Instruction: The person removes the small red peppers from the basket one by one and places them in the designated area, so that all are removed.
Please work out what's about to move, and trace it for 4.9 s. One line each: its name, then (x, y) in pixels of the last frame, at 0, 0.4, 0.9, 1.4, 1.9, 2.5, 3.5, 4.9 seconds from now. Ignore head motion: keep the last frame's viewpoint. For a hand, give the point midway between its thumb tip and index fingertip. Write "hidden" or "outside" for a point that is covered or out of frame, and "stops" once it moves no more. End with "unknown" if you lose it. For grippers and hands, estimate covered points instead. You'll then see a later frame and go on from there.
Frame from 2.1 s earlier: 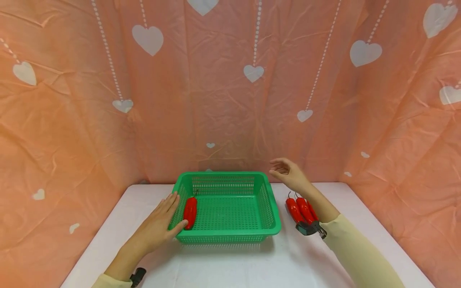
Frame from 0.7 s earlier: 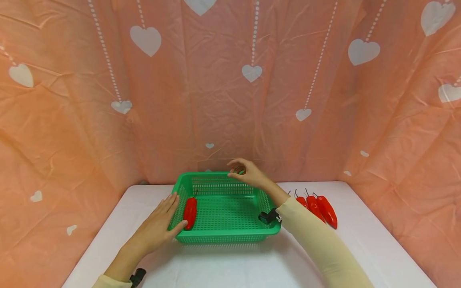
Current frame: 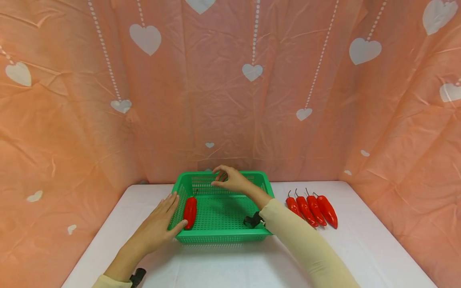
right hand: (209, 179) (201, 184) (195, 190) (192, 195) (191, 200) (190, 203) (190, 205) (187, 202)

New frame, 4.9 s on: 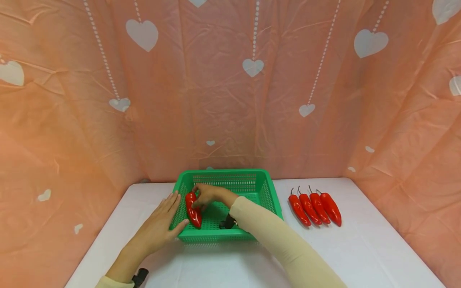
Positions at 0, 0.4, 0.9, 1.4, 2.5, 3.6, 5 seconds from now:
small red pepper: (193, 210) (193, 203) (198, 195) (204, 186) (247, 177) (298, 180) (340, 199)
right hand: (188, 201) (188, 193) (192, 185) (198, 176) (242, 166) (296, 170) (336, 189)

